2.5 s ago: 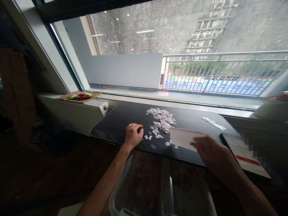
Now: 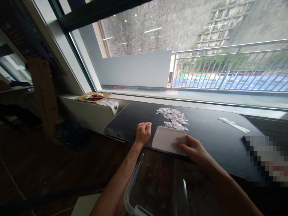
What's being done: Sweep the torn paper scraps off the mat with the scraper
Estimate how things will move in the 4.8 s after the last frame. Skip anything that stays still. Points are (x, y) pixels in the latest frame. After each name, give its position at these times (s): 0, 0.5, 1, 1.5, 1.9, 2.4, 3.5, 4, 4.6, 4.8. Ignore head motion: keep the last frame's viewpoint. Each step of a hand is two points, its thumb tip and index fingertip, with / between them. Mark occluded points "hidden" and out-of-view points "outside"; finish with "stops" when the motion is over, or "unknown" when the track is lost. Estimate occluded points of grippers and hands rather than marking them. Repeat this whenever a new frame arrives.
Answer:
white plastic scraper: (170, 140) (171, 142) (169, 142) (167, 145) (166, 146) (161, 155) (224, 147) (201, 141) (219, 156) (225, 156)
right hand: (177, 143)/(174, 139) (178, 144)/(176, 141) (175, 146)/(173, 143) (175, 148)/(173, 148) (175, 150)/(173, 149) (173, 155)/(167, 156) (233, 152)/(233, 151) (212, 145)/(208, 144) (233, 162)/(227, 160) (239, 162)/(232, 160)

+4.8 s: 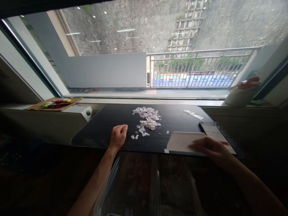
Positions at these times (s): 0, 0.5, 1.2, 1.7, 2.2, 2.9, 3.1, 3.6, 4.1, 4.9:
white plastic scraper: (185, 142) (183, 129) (175, 139) (176, 140) (181, 142) (158, 130) (154, 127) (167, 127) (167, 128) (166, 131)
right hand: (193, 144)/(191, 143) (188, 132)/(189, 131) (181, 142)/(179, 140) (184, 143)/(183, 141) (187, 145)/(187, 143) (161, 131)/(161, 130) (160, 129)/(159, 128) (170, 130)/(171, 129) (171, 133)/(172, 131) (170, 134)/(171, 132)

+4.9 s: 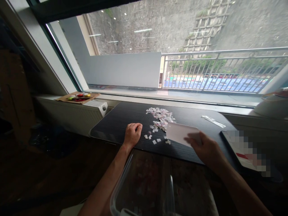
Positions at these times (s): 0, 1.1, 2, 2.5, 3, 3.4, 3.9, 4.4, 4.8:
white plastic scraper: (183, 134) (181, 135) (183, 133) (168, 130) (166, 128) (165, 127) (165, 129) (169, 129) (177, 139)
left hand: (141, 124)/(143, 126) (141, 124)/(143, 126) (141, 124)/(143, 127) (137, 128)/(140, 126) (140, 135)/(142, 131) stops
right hand: (188, 139)/(188, 137) (183, 137)/(183, 135) (189, 140)/(187, 136) (174, 135)/(173, 133) (174, 131)/(171, 129) (173, 131)/(170, 129) (175, 132)/(171, 132) (177, 133)/(176, 133) (183, 143)/(182, 142)

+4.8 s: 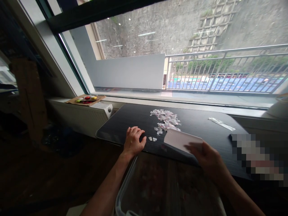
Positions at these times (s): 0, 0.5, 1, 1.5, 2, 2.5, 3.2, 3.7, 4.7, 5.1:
white plastic scraper: (182, 142) (179, 145) (173, 150) (168, 137) (168, 136) (192, 144) (184, 141) (204, 145) (212, 147) (212, 155)
left hand: (144, 136)/(145, 133) (144, 136)/(145, 133) (144, 136)/(145, 133) (143, 135)/(145, 132) (142, 134)/(145, 132) (158, 146)/(166, 144) (159, 147)/(165, 147) (154, 140)/(157, 141) (146, 138)/(148, 134) (146, 139)/(148, 135)
right hand: (189, 147)/(188, 145) (185, 149)/(185, 147) (180, 154)/(178, 151) (178, 142)/(175, 140) (177, 140)/(174, 139) (197, 148)/(197, 147) (192, 145)/(191, 145) (214, 147)/(214, 147) (221, 152)/(220, 151) (221, 160)/(218, 156)

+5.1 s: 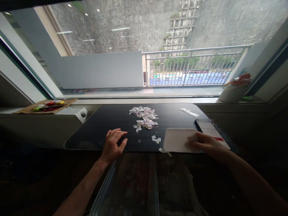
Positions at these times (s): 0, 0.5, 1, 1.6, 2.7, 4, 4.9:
white plastic scraper: (181, 140) (180, 141) (168, 129) (178, 139) (153, 133) (182, 139) (160, 123)
right hand: (188, 143)/(186, 140) (186, 144)/(185, 140) (173, 133)/(173, 129) (186, 140)/(183, 137) (156, 136)/(158, 134) (188, 142)/(188, 140) (162, 126)/(161, 124)

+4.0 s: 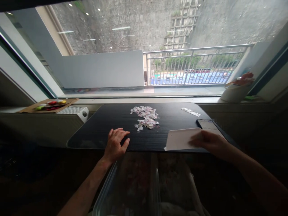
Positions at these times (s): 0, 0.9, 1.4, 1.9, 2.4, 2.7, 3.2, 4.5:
white plastic scraper: (184, 139) (161, 123) (159, 127) (169, 130) (157, 136) (162, 131) (169, 131) (174, 133)
right hand: (189, 141)/(190, 140) (164, 126)/(163, 124) (164, 131)/(161, 129) (173, 134)/(171, 131) (164, 137)/(161, 136) (169, 134)/(166, 133) (177, 134)/(175, 132) (181, 135)/(181, 134)

